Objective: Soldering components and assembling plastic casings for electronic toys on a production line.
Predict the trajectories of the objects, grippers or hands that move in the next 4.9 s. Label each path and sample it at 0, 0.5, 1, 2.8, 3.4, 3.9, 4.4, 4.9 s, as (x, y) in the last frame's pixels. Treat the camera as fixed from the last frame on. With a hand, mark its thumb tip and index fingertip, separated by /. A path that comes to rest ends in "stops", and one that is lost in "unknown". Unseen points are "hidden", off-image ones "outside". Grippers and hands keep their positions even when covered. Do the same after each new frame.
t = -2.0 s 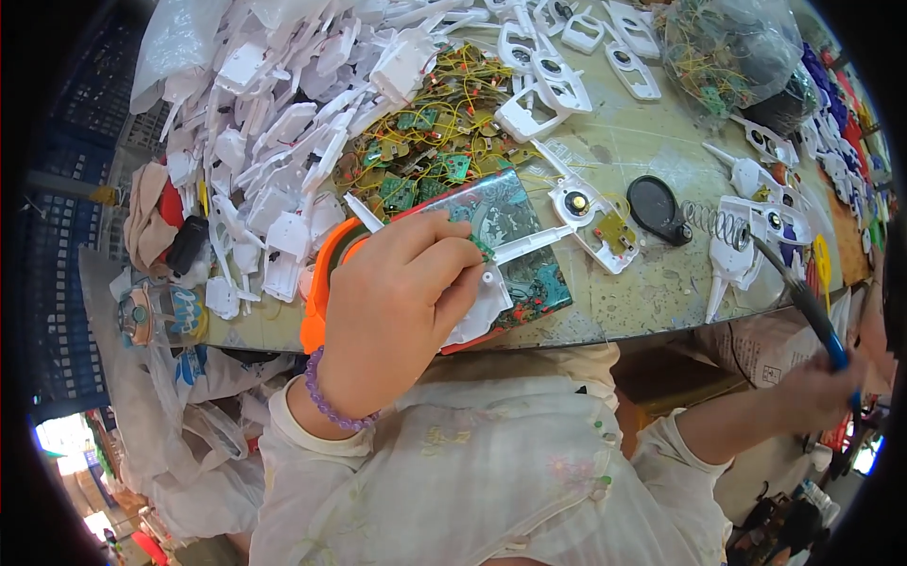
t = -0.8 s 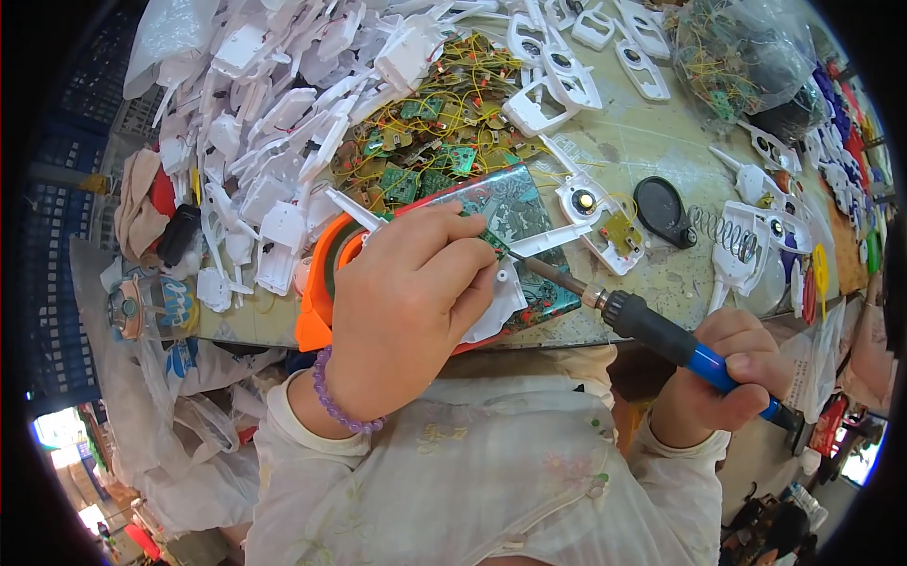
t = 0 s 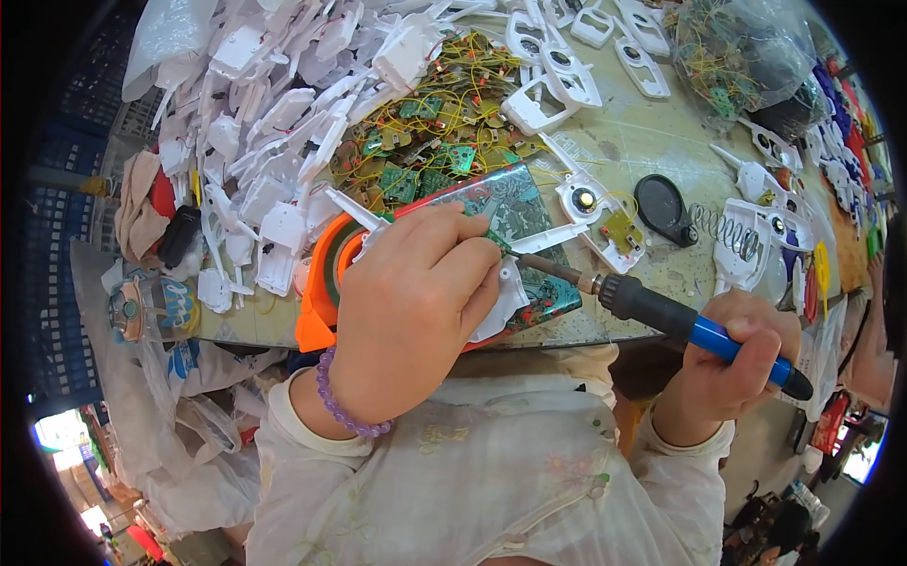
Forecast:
blue and black soldering iron: (658, 313) (663, 317) (656, 314) (732, 360) stops
white casing half with wired green circuit board: (507, 287) (508, 287) (506, 286) (488, 287) hidden hidden (492, 289) (492, 289)
left hand: (484, 271)/(485, 256) (485, 269)/(486, 254) (484, 269)/(485, 254) (465, 259)/(466, 245) unknown
right hand: (768, 346)/(739, 333) (771, 357)/(744, 337) (766, 355)/(737, 338) (784, 374)/(766, 374) (777, 366)/(759, 367) (778, 370)/(762, 369) (773, 370)/(757, 371) (774, 378)/(760, 377)

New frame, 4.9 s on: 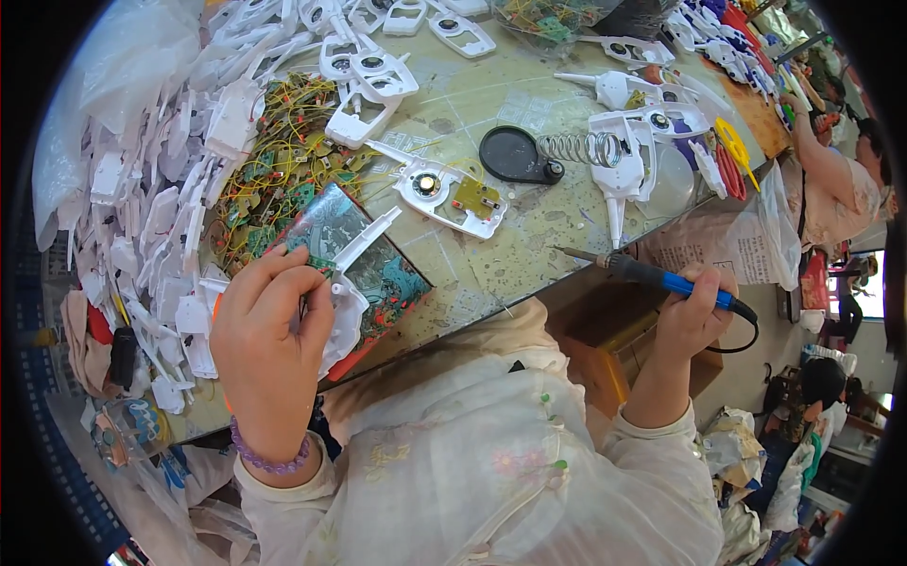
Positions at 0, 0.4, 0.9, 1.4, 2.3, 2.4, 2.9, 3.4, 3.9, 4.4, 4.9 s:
blue and black soldering iron: (648, 273) (642, 272) (658, 266) (654, 263) (648, 264) (650, 264) (657, 252) (671, 249) (590, 271) (476, 272) (464, 286)
right hand: (711, 272)/(696, 277) (704, 266)/(687, 275) (730, 260)/(712, 270) (723, 255)/(706, 265) (715, 250)/(696, 265) (719, 250)/(701, 267) (724, 244)/(707, 260) (727, 235)/(708, 256) (718, 254)/(681, 263) (637, 265)/(603, 246) (631, 300)/(596, 270)

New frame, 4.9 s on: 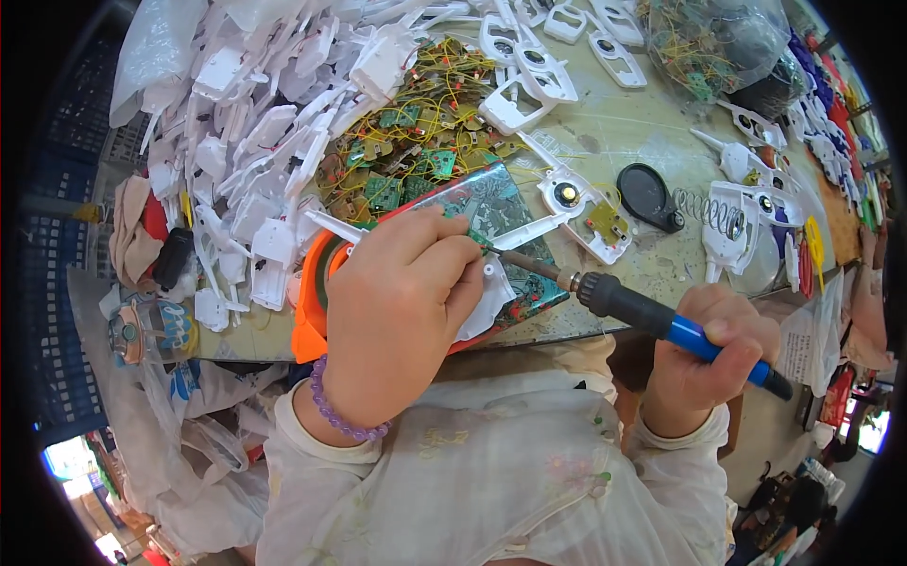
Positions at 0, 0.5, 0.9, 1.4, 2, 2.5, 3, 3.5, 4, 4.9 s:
blue and black soldering iron: (635, 310) (631, 336) (624, 333) (604, 352) (615, 355) (619, 338) (727, 315) (778, 253) (738, 231) (738, 231)
white casing half with wired green circuit board: (493, 284) (495, 286) (494, 285) (493, 286) (496, 286) (495, 286) (498, 285) (482, 283) (473, 285) (438, 295)
white casing half with round speaker: (339, 228) (339, 228) (339, 228) (339, 228) (339, 228) (339, 228) (339, 228) (339, 228) (339, 228) (386, 262)
left hand: (464, 267)/(464, 249) (466, 266)/(465, 251) (469, 267)/(465, 251) (469, 266)/(465, 250) (471, 264)/(467, 250) (471, 265)/(466, 252) (472, 265)/(470, 253) (458, 261)/(457, 249) (446, 254)/(436, 243) (340, 255)/(354, 231)
right hand: (747, 360)/(720, 328) (721, 444)/(708, 373) (711, 438)/(701, 366) (655, 463)/(670, 405) (684, 461)/(681, 396) (710, 433)/(701, 370) (810, 370)/(791, 354) (817, 256)/(808, 257) (635, 273)/(647, 264) (417, 332)/(479, 246)

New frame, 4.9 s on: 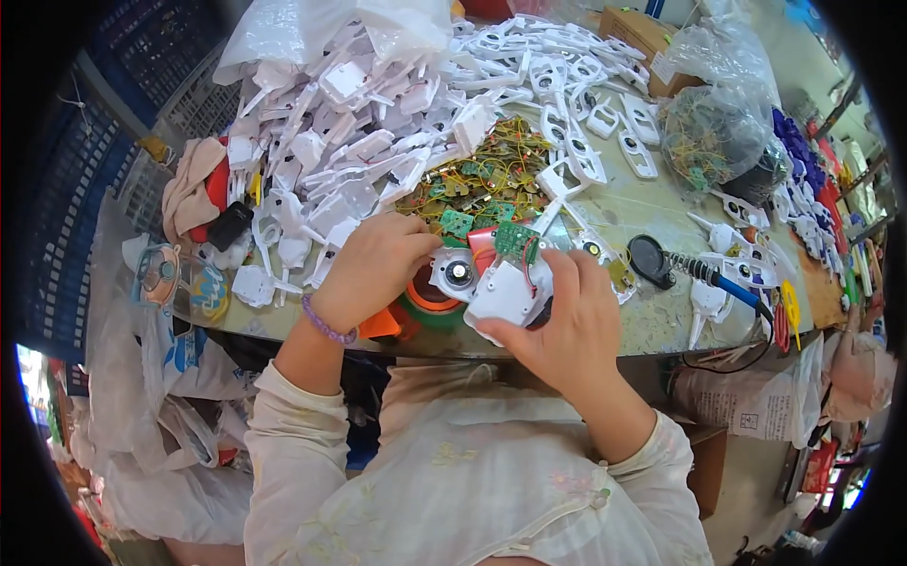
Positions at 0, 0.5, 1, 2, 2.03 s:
white casing half with wired green circuit board: (510, 290) (521, 268) (502, 265) (401, 242) (397, 237)
white casing half with round speaker: (455, 273) (443, 292) (424, 292) (404, 312) (405, 312)
left hand: (418, 259)/(436, 243) (390, 263)/(416, 247) (364, 275)/(385, 254) (345, 287)/(335, 231) (346, 287)/(326, 224)
right hand: (487, 318)/(546, 259) (528, 305)/(559, 207) (532, 301)/(508, 239) (419, 295)/(407, 227) (417, 291)/(407, 221)

